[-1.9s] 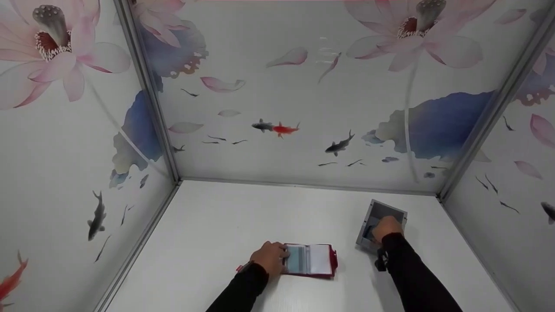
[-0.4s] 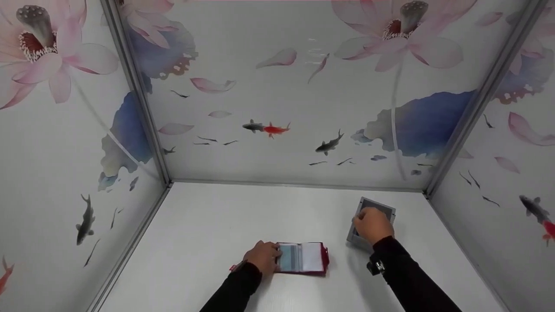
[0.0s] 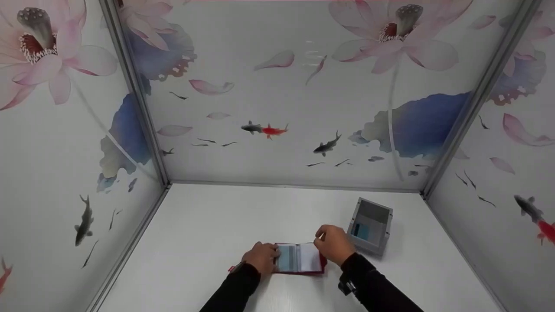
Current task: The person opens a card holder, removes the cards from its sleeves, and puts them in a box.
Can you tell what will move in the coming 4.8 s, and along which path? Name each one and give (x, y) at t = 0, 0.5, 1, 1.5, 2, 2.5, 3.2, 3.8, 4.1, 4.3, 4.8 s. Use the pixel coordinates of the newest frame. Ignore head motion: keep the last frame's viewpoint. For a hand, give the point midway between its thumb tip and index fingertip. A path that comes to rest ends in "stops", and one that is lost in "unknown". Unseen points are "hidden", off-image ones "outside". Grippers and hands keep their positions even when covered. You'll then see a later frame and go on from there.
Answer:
right hand: (319, 241) (295, 258) (287, 258) (292, 250) (299, 254) (310, 249) (303, 258) (299, 255) (297, 256) (298, 259) (301, 259)

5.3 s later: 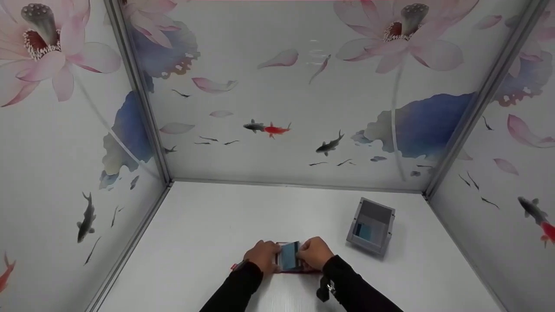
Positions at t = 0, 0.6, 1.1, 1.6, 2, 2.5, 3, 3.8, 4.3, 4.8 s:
blue card with black stripe: (290, 256) (299, 253) (319, 242) (350, 229) (366, 223) (364, 224) (360, 227) (362, 231) stops
right hand: (304, 258) (309, 253) (328, 242) (359, 229) (377, 225) (373, 226) (370, 225) (369, 229) (370, 226) (362, 224)

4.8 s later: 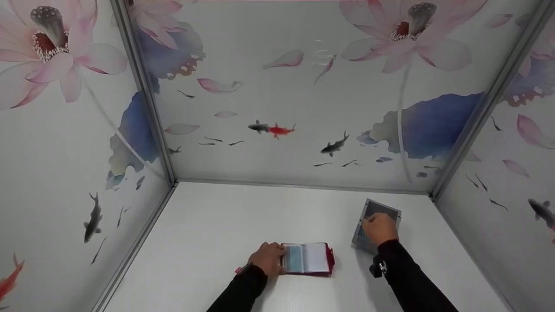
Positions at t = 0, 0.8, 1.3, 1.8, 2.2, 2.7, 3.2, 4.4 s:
right hand: (368, 225) (310, 250) (297, 257) (295, 255) (298, 250) (303, 245) (309, 251) (303, 254)

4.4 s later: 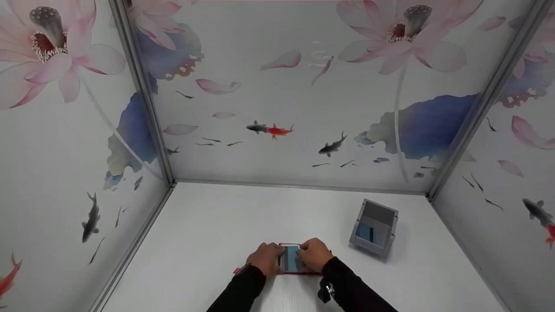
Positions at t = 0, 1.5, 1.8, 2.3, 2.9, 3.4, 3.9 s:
blue card with black stripe: (291, 258) (294, 257) (296, 256) (302, 253) (315, 245) (339, 234) (367, 224)
right hand: (300, 254) (303, 262) (304, 260) (311, 253) (325, 245) (346, 233) (373, 224)

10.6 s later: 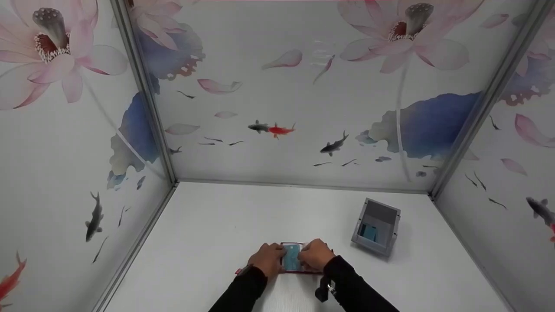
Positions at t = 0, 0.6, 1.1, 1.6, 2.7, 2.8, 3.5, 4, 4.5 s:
teal patterned card: (292, 257) (292, 257) (294, 256) (297, 255) (319, 240) (324, 238) (362, 225) (374, 225) (370, 227)
right hand: (303, 260) (306, 262) (305, 261) (312, 258) (329, 239) (333, 237) (371, 224) (383, 224) (379, 228)

